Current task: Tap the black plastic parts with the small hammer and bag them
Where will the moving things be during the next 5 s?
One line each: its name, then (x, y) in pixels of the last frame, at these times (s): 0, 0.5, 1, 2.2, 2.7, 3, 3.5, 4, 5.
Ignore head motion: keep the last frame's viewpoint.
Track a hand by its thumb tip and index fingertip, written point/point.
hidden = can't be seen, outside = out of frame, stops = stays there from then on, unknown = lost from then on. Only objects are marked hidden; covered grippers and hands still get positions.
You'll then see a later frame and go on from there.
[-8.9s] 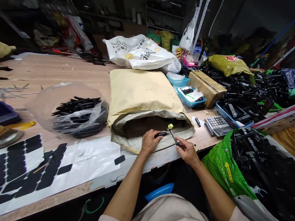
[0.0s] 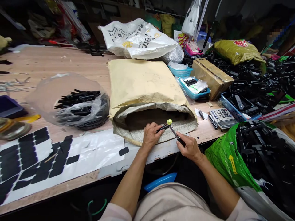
small hammer: (176, 134) (172, 137) (184, 131) (182, 130) (182, 130) (182, 132) (176, 135) (172, 138) (183, 130)
right hand: (178, 141)/(175, 132) (176, 143)/(171, 134) (181, 134)/(180, 126) (181, 134)/(179, 127) (181, 134)/(179, 127) (181, 135)/(179, 127) (179, 142)/(175, 133) (175, 143)/(170, 134) (182, 133)/(180, 126)

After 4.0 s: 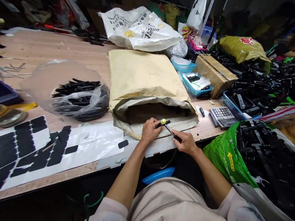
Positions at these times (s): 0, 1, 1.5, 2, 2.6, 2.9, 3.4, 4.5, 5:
small hammer: (172, 133) (183, 126) (185, 126) (185, 126) (182, 127) (176, 129) (172, 132) (184, 125) (184, 126)
left hand: (162, 126)/(163, 123) (159, 160)/(160, 157) (170, 116)/(169, 119) (166, 113)/(163, 114) (163, 124)/(163, 121) (163, 123)/(164, 121) (162, 124)/(162, 121) (160, 161)/(162, 155) unknown
right hand: (175, 139)/(170, 130) (182, 129)/(180, 122) (183, 128)/(182, 121) (183, 127)/(182, 120) (181, 132)/(179, 123) (177, 135)/(174, 126) (174, 136)/(170, 128) (182, 128)/(181, 120) (182, 128)/(180, 121)

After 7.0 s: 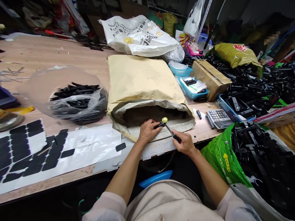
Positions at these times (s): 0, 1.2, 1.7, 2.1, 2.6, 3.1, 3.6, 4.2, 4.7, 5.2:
small hammer: (172, 133) (183, 130) (185, 129) (185, 129) (184, 130) (176, 133) (171, 134) (183, 130) stops
black plastic part: hidden hidden hidden hidden (161, 126) (161, 126) (160, 126) (161, 125) (166, 150) hidden
left hand: (160, 127)/(161, 123) (158, 164)/(159, 159) (174, 119)/(172, 121) unknown
right hand: (174, 139)/(170, 130) (181, 133)/(180, 125) (183, 130)/(183, 123) (183, 131)/(183, 123) (182, 132)/(181, 124) (177, 140)/(174, 130) (173, 141)/(169, 131) (181, 133)/(180, 126) stops

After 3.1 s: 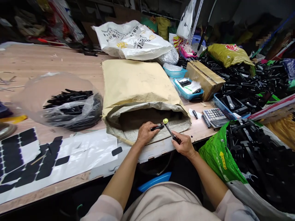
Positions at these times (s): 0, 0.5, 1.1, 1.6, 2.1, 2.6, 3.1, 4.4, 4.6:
small hammer: (172, 134) (167, 136) (179, 131) (180, 131) (180, 131) (181, 130) (180, 131) (169, 138) (171, 135)
black plastic part: (157, 128) (156, 128) (158, 126) (163, 151) hidden hidden hidden hidden hidden
left hand: (159, 129)/(159, 126) (159, 129)/(159, 126) (157, 127)/(159, 126) (162, 149)/(166, 155) (157, 166)/(154, 174) (161, 114)/(159, 118) unknown
right hand: (173, 141)/(170, 131) (170, 142)/(165, 133) (178, 134)/(177, 127) (178, 134)/(176, 127) (179, 134)/(177, 127) (179, 133)/(178, 126) (179, 133)/(178, 126) (171, 144)/(166, 135) (172, 142)/(169, 133)

